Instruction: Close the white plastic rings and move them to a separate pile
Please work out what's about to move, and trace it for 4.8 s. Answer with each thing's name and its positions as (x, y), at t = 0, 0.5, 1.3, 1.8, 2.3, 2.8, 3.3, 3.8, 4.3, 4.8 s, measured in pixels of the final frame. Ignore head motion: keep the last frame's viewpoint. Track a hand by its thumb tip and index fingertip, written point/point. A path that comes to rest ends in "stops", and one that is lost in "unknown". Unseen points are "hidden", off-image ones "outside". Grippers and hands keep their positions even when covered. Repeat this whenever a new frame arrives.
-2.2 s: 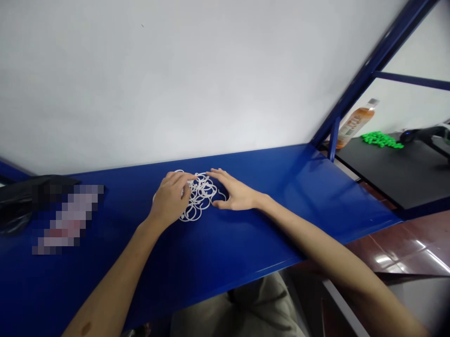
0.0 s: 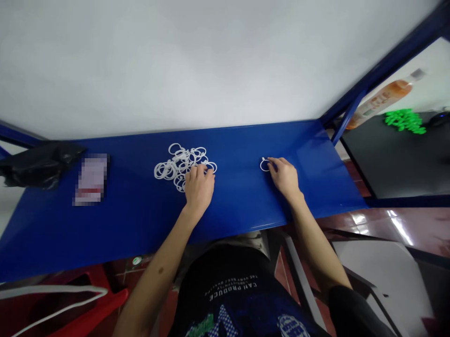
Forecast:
white plastic ring: hidden (224, 163) (222, 182) (267, 159) (269, 156) stops
white plastic ring: hidden (226, 159) (231, 163) (232, 170) (234, 174) (227, 178) (228, 183) (258, 155) (267, 148) (267, 148)
white plastic ring: hidden hidden hidden hidden hidden hidden hidden hidden (212, 174) (236, 180)
left hand: (215, 175)/(216, 174) (224, 172)/(226, 172) (220, 171)/(218, 176) (234, 179)/(232, 175) (232, 182)/(232, 175) (222, 170)/(218, 174) (226, 174)/(221, 177) (200, 163)/(191, 159) (215, 169)/(215, 169) (229, 177)/(228, 171)
right hand: (269, 164)/(267, 159) (228, 160)/(226, 157) (223, 179)/(222, 181) (270, 153)/(269, 150) (233, 170)/(231, 171) (224, 186)/(224, 176) (228, 179)/(227, 180) (261, 150)/(256, 148) (230, 173)/(227, 164) (230, 174)/(227, 175)

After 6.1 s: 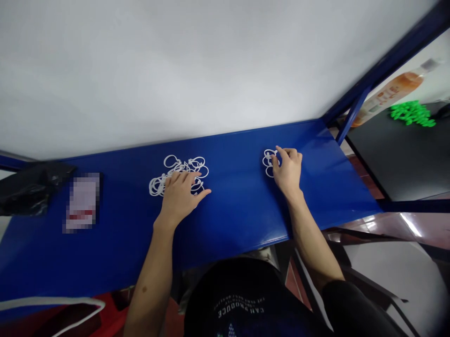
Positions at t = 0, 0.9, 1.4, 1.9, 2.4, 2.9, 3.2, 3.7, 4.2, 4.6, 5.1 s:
white plastic ring: hidden (213, 188) (221, 184) (227, 187) (225, 189) (235, 175) (261, 157) stops
left hand: (207, 189)/(200, 175) (213, 182)/(211, 188) (222, 188)/(217, 179) (216, 185)/(217, 179) (220, 187)/(222, 188) (210, 181)/(215, 175) (209, 189)/(206, 183) (220, 191)/(218, 183) (216, 185)/(216, 181) (216, 185)/(217, 183) (220, 188)/(223, 185)
right hand: (274, 154)/(275, 147) (217, 200)/(220, 193) (225, 188)/(224, 185) (232, 182)/(228, 180) (230, 189)/(231, 191) (241, 177)/(235, 173) (268, 157)/(266, 151) (226, 188)/(222, 186) (229, 194)/(223, 192) (231, 189)/(227, 175) (229, 195)/(224, 194)

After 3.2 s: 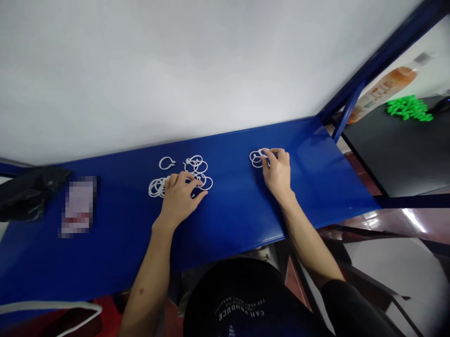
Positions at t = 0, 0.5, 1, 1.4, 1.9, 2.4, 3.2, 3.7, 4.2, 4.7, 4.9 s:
white plastic ring: hidden (217, 186) (217, 188) (216, 188) (216, 190) (263, 161) (261, 164) stops
white plastic ring: hidden hidden hidden hidden hidden hidden (212, 189) (215, 183) (218, 190) (221, 188) (215, 187)
left hand: (205, 190)/(201, 184) (216, 192)/(214, 183) (211, 185)/(211, 182) (211, 186)/(212, 184) (214, 188)/(218, 186) (200, 190)/(198, 181) (201, 187)/(204, 182) (202, 187)/(201, 184) (212, 191)/(218, 183) (216, 193)/(220, 187) (211, 188)/(215, 182)
right hand: (263, 156)/(261, 150) (221, 189)/(217, 187) (224, 194)/(218, 193) (225, 189)/(221, 176) (223, 196)/(219, 195) (261, 157)/(261, 149) (211, 197)/(217, 191) (222, 187)/(219, 186) (221, 183)/(221, 181) (224, 180)/(224, 179) (219, 195)/(216, 185)

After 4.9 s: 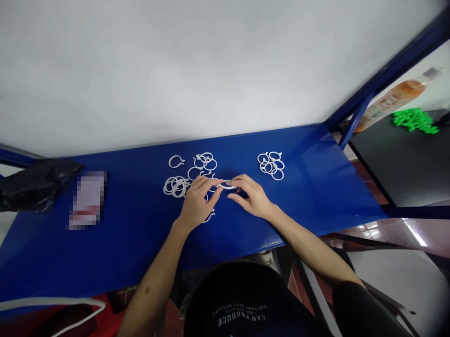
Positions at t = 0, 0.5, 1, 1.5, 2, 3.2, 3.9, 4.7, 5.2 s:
white plastic ring: (227, 186) (225, 190) (224, 196) (272, 160) (272, 165) hidden hidden hidden hidden
white plastic ring: hidden hidden hidden hidden (210, 192) (236, 184) (271, 165) hidden hidden
left hand: (221, 188)/(225, 182) (219, 186)/(223, 180) (219, 186)/(224, 186) (219, 206)/(216, 194) (220, 187)/(214, 189) (224, 187)/(217, 178) (207, 181)/(210, 175) (225, 188)/(224, 187) (226, 191)/(226, 185)
right hand: (229, 195)/(226, 185) (230, 191)/(228, 186) (229, 195)/(227, 196) (270, 159)/(267, 154) (228, 202)/(227, 187) (242, 182)/(235, 179) (248, 172)/(244, 167) (226, 198)/(225, 192) (234, 182)/(232, 176)

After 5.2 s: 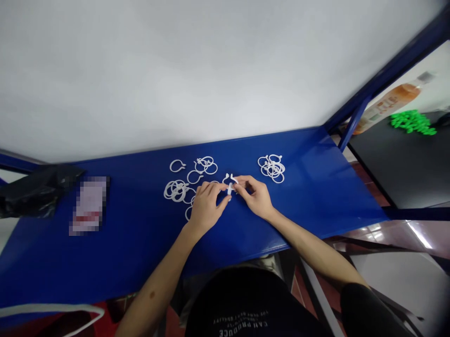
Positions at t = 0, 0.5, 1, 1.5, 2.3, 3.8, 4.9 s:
white plastic ring: (233, 183) (236, 189) (228, 197) (231, 200) (272, 167) hidden hidden
white plastic ring: (228, 188) (220, 190) (229, 192) (229, 192) (222, 192) (269, 163) (268, 167)
white plastic ring: hidden hidden hidden hidden hidden (206, 164) (226, 197)
left hand: (227, 195)/(227, 189) (224, 192)/(227, 186) (222, 188)/(221, 184) (225, 189)/(224, 192) (227, 192)/(223, 195) (211, 166)/(211, 163) (220, 191)/(216, 184)
right hand: (235, 186)/(233, 180) (238, 182)/(234, 182) (231, 195)/(228, 190) (235, 196)/(228, 196) (232, 200)/(228, 189) (270, 162)/(265, 158) (233, 195)/(227, 188)

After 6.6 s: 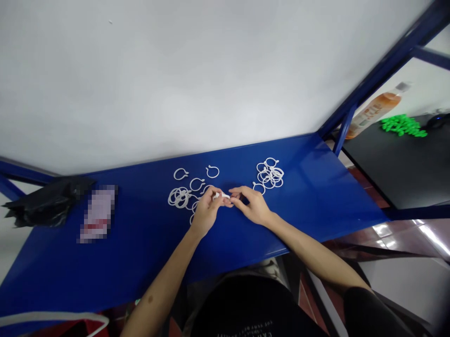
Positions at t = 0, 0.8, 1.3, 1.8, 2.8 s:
white plastic ring: (222, 198) (234, 209) (232, 206) (232, 210) (269, 170)
white plastic ring: (213, 172) (213, 172) (213, 172) (213, 172) (224, 183)
left hand: (223, 194)/(221, 195) (230, 201)/(230, 201) (228, 199)/(230, 199) (227, 199)/(230, 205) (226, 192)/(230, 194)
right hand: (231, 200)/(229, 192) (234, 205)/(230, 207) (234, 202)/(229, 202) (235, 208)/(228, 210) (235, 181)/(233, 176)

